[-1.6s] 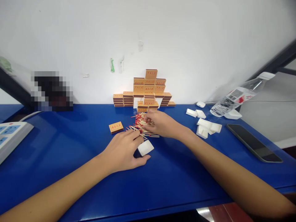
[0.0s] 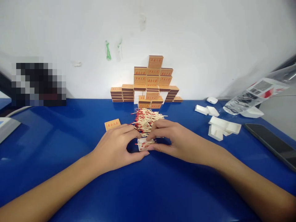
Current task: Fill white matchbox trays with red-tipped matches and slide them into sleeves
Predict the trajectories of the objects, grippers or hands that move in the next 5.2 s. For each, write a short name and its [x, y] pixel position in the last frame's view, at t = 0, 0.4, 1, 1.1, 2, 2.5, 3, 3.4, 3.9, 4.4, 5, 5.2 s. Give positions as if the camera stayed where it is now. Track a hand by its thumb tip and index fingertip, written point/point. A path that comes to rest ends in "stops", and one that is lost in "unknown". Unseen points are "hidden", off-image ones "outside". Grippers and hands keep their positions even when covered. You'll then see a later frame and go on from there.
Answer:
bunch of red-tipped matches: [147, 144] [148, 144] [147, 142] [147, 143] [141, 145] [143, 148] [143, 149] [144, 149] [144, 148] [145, 148] [142, 149] [143, 148]
left hand: [145, 150]/[142, 140] [144, 150]/[141, 140] [136, 144]/[137, 146] [137, 144]/[138, 146] [142, 149]/[138, 142] [143, 152]/[143, 141] [143, 152]/[141, 144] [144, 152]/[142, 144] [144, 152]/[143, 142] [143, 152]/[142, 143] [142, 151]/[142, 146] [141, 151]/[142, 147]
right hand: [150, 146]/[148, 144] [154, 151]/[156, 140] [155, 144]/[159, 148] [155, 144]/[159, 148] [149, 147]/[150, 150] [147, 149]/[148, 145] [148, 147]/[148, 146] [149, 145]/[152, 147] [150, 145]/[149, 149] [151, 141]/[153, 146] [144, 147]/[150, 151] [144, 152]/[150, 156]

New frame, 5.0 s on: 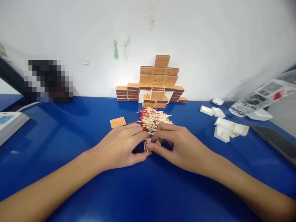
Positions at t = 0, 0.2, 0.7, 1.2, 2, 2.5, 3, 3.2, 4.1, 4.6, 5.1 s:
white matchbox tray: [151, 145] [152, 146] [153, 145] [154, 148] [154, 148] [154, 148] [153, 147] [153, 147] [152, 149] [155, 151] [153, 149]
bunch of red-tipped matches: [148, 146] [148, 145] [152, 146] [153, 150] [154, 150] [154, 150] [153, 149] [153, 148] [152, 150] [154, 152] [152, 150]
red-tipped match: hidden hidden hidden hidden [162, 132] [169, 131] [152, 146] hidden hidden hidden hidden
left hand: [148, 148]/[147, 143] [146, 148]/[147, 145] [151, 150]/[147, 142] [149, 153]/[148, 145] [150, 154]/[148, 146] [151, 153]/[148, 145] [151, 152]/[145, 145] [152, 152]/[147, 146] [152, 154]/[147, 146] [152, 157]/[146, 149] [152, 154]/[146, 146]
right hand: [150, 144]/[155, 148] [150, 149]/[156, 153] [158, 140]/[156, 145] [161, 131]/[161, 135] [164, 136]/[170, 140] [173, 135]/[177, 137] [158, 150]/[160, 150] [156, 149]/[159, 149] [152, 148]/[157, 150] [162, 137]/[167, 139] [159, 144]/[164, 147]

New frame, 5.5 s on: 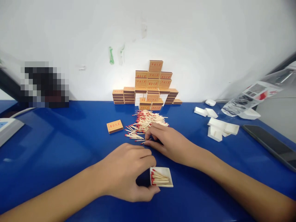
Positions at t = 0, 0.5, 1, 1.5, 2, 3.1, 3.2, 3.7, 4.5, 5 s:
white matchbox tray: [161, 177] [150, 152] [154, 159] [163, 178] [152, 154] stops
bunch of red-tipped matches: [160, 178] [150, 153] [153, 160] [162, 179] [152, 154] stops
left hand: [155, 186]/[151, 172] [148, 161]/[140, 152] [150, 168]/[145, 159] [156, 188]/[150, 175] [148, 161]/[144, 152] stops
right hand: [147, 142]/[149, 142] [159, 144]/[162, 147] [152, 146]/[156, 150] [134, 139]/[139, 138] [158, 135]/[163, 139] [158, 143]/[164, 147] [158, 144]/[164, 147] [154, 146]/[162, 150] [155, 146]/[159, 151] [156, 149]/[157, 151]

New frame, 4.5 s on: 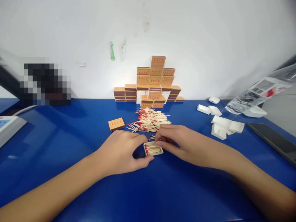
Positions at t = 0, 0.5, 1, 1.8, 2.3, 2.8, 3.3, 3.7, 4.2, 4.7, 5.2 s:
bunch of red-tipped matches: [153, 149] [153, 151] [155, 154] [153, 149] [153, 147] [153, 148] [155, 154] [154, 150] [151, 143] [152, 145] [152, 145]
left hand: [149, 156]/[144, 148] [150, 157]/[145, 149] [151, 161]/[147, 152] [149, 155]/[143, 147] [150, 154]/[143, 146] [149, 154]/[144, 146] [151, 159]/[149, 149] [150, 157]/[146, 147] [148, 149]/[142, 144] [149, 150]/[145, 143] [148, 151]/[145, 144]
right hand: [157, 144]/[161, 149] [158, 147]/[159, 149] [157, 138]/[161, 140] [156, 143]/[159, 147] [161, 141]/[163, 146] [161, 143]/[163, 147] [157, 132]/[161, 130] [156, 132]/[159, 133] [163, 129]/[166, 133] [157, 142]/[158, 143] [157, 140]/[157, 144]

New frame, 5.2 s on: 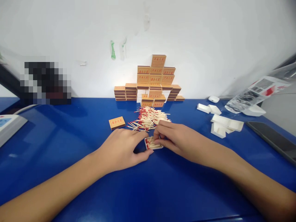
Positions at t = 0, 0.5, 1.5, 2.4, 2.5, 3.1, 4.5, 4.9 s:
white matchbox tray: [153, 143] [153, 144] [154, 144] [155, 146] [155, 146] [154, 143] [154, 143] [152, 132]
bunch of red-tipped matches: [153, 144] [152, 145] [153, 144] [155, 147] [154, 147] [153, 144] [153, 143] [151, 133]
left hand: [149, 150]/[146, 142] [149, 149]/[144, 144] [149, 149]/[145, 143] [150, 153]/[148, 143] [150, 153]/[147, 143] [149, 149]/[145, 142] [150, 148]/[146, 141] [149, 139]/[146, 130]
right hand: [157, 139]/[158, 142] [156, 141]/[156, 143] [158, 137]/[159, 139] [161, 128]/[163, 130] [161, 127]/[163, 129] [163, 129]/[165, 132] [173, 116]/[175, 118] [179, 98]/[181, 96]

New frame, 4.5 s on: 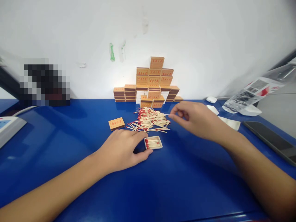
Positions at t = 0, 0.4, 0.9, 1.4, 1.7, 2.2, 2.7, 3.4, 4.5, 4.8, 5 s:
white matchbox tray: [153, 143] [151, 133] [141, 117] [142, 118] [143, 118] [144, 120] [141, 130] [150, 122] [148, 122] hidden hidden
orange matchbox sleeve: [179, 99] [178, 97] [179, 98] [181, 99] [180, 106] [162, 119] [154, 129] [155, 121] [153, 122] [113, 88] [110, 85]
bunch of red-tipped matches: [153, 143] [150, 134] [141, 117] [142, 118] [143, 118] [144, 120] hidden hidden hidden hidden hidden
left hand: [149, 149]/[145, 141] [148, 139]/[146, 130] [139, 122]/[135, 114] [141, 124]/[136, 115] [141, 124]/[137, 114] [142, 127]/[138, 115] [149, 145]/[146, 121] [146, 130]/[141, 119] [147, 131]/[144, 116] [115, 94]/[109, 87] [110, 88]/[105, 81]
right hand: [171, 116]/[174, 119] [177, 99]/[179, 97] [177, 103]/[177, 98] [182, 102]/[184, 98] [181, 111]/[179, 103] [163, 128]/[160, 116] [154, 142]/[148, 124] [154, 134]/[149, 116] [153, 135]/[147, 114] [161, 120]/[155, 107] [164, 116]/[160, 112]

